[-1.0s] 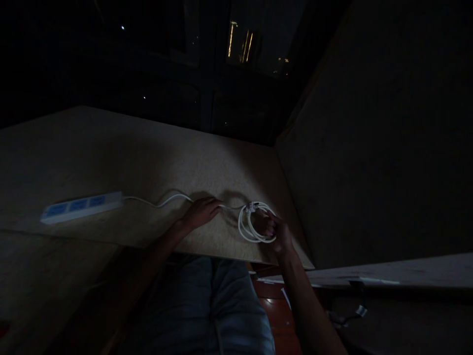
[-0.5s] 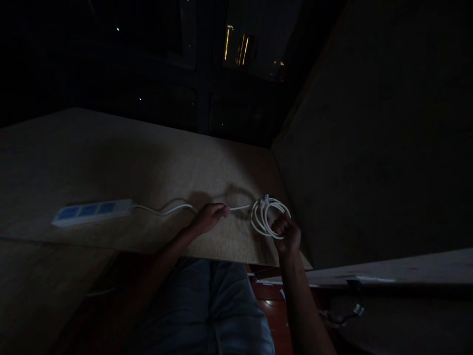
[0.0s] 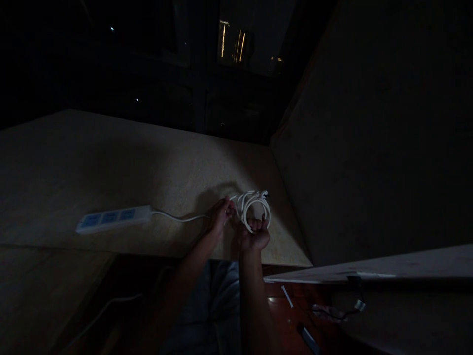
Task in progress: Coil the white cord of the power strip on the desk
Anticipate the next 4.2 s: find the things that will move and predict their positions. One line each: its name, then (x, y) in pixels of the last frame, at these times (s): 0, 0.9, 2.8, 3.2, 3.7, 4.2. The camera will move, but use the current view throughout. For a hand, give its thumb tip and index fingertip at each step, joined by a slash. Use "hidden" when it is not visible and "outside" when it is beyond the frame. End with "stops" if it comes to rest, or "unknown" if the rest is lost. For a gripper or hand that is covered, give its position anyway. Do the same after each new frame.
white power strip with cord: (114, 218) (115, 218) (157, 188) (181, 178) (188, 184) (188, 192)
left hand: (230, 195)/(231, 205) (238, 204)/(229, 203) (223, 203)/(224, 204) (220, 203)/(219, 206) (220, 194)/(219, 202) (238, 208)/(234, 198)
right hand: (267, 217)/(263, 221) (255, 227)/(252, 224) (309, 198)/(308, 199) (305, 203)/(302, 204) (282, 212)/(284, 218) (252, 214)/(244, 217)

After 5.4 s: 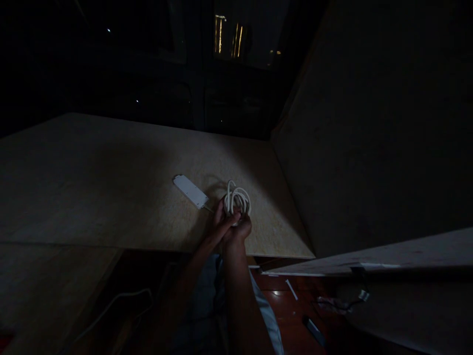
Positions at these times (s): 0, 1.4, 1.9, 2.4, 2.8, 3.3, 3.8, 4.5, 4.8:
white power strip with cord: (191, 191) (192, 194) (193, 195) (191, 194) (194, 194) (196, 195) (197, 196) (196, 193) (199, 199)
left hand: (239, 215)/(231, 198) (225, 191)/(231, 198) (221, 191)/(229, 197) unknown
right hand: (240, 209)/(236, 211) (239, 217)/(241, 219) (243, 210)/(237, 217) (251, 209)/(252, 225) (252, 209)/(254, 214) (256, 213)/(252, 222) (254, 214)/(249, 219) (294, 211)/(285, 216) (297, 193)/(284, 199)

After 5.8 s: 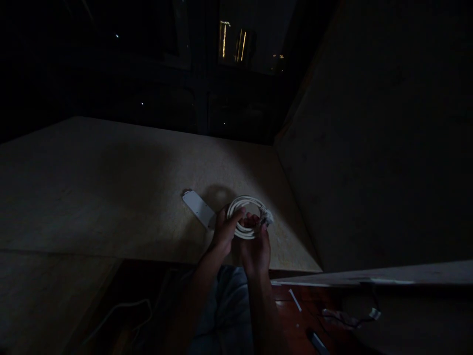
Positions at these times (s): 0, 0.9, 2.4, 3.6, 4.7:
white power strip with cord: (200, 208) (201, 212) (208, 207) (246, 205) (251, 230)
left hand: (246, 207)/(240, 209) (261, 229)/(260, 215) (259, 224)/(250, 211) (255, 204)/(244, 193) (271, 183)/(263, 182)
right hand: (262, 224)/(256, 219) (260, 221)/(261, 229) (262, 212)/(251, 211) (264, 214)/(272, 199) (280, 190)/(277, 194)

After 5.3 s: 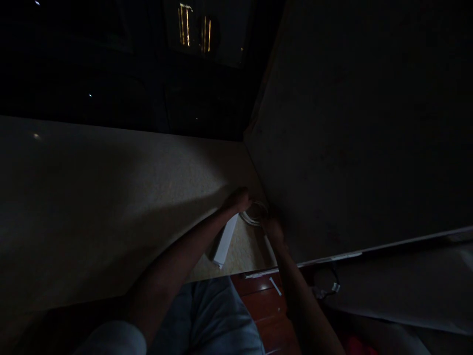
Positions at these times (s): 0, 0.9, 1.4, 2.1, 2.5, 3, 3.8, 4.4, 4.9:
white power strip with cord: (226, 239) (244, 232) (253, 229) stops
left hand: (257, 198)/(250, 196) (247, 229)/(238, 212) (254, 218)/(246, 207) (187, 225)/(191, 220) (165, 235)/(170, 229) (165, 236)/(171, 231) (165, 233)/(170, 228) stops
right hand: (258, 214)/(256, 214) (254, 224)/(254, 216) (259, 220)/(257, 215) (218, 256)/(205, 262) (194, 246)/(187, 252) stops

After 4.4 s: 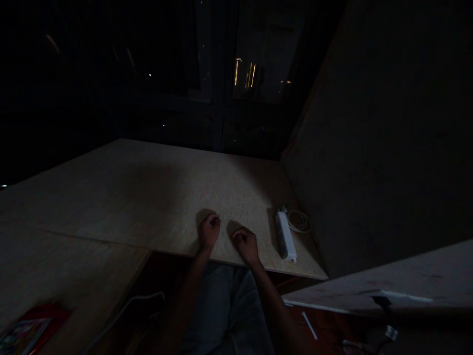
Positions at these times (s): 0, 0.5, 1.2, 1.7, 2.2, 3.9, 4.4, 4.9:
white power strip with cord: (285, 235) (285, 235) (285, 235) (285, 235) (285, 235) (286, 236) (241, 223) (164, 216)
left hand: (217, 219)/(220, 217) (217, 219)/(220, 217) (218, 218)/(221, 216) (219, 218)/(222, 217) (219, 217)/(222, 217) (221, 223)/(224, 221) (251, 232)/(244, 218) (163, 227)/(163, 215)
right hand: (238, 237)/(231, 239) (238, 237)/(231, 239) (237, 234)/(230, 236) (237, 233)/(231, 235) (237, 233)/(230, 236) (292, 223)/(289, 221) (239, 216)/(237, 215) (205, 199)/(204, 200)

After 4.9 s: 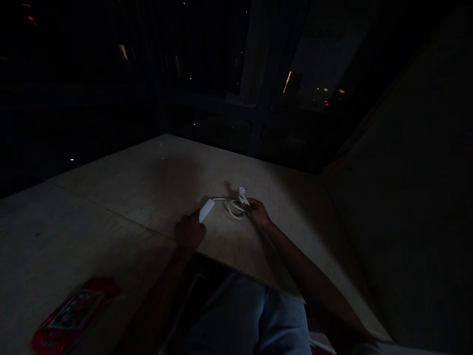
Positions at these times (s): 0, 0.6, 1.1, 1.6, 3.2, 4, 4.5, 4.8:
white power strip with cord: (202, 214) (159, 215) (137, 216) (135, 221) stops
left hand: (200, 225)/(200, 213) (159, 223)/(160, 212) (140, 220)/(137, 215) (157, 215)/(144, 204) (238, 232)/(241, 232) (242, 239)/(245, 231) (242, 241)/(247, 239) (242, 243)/(247, 241)

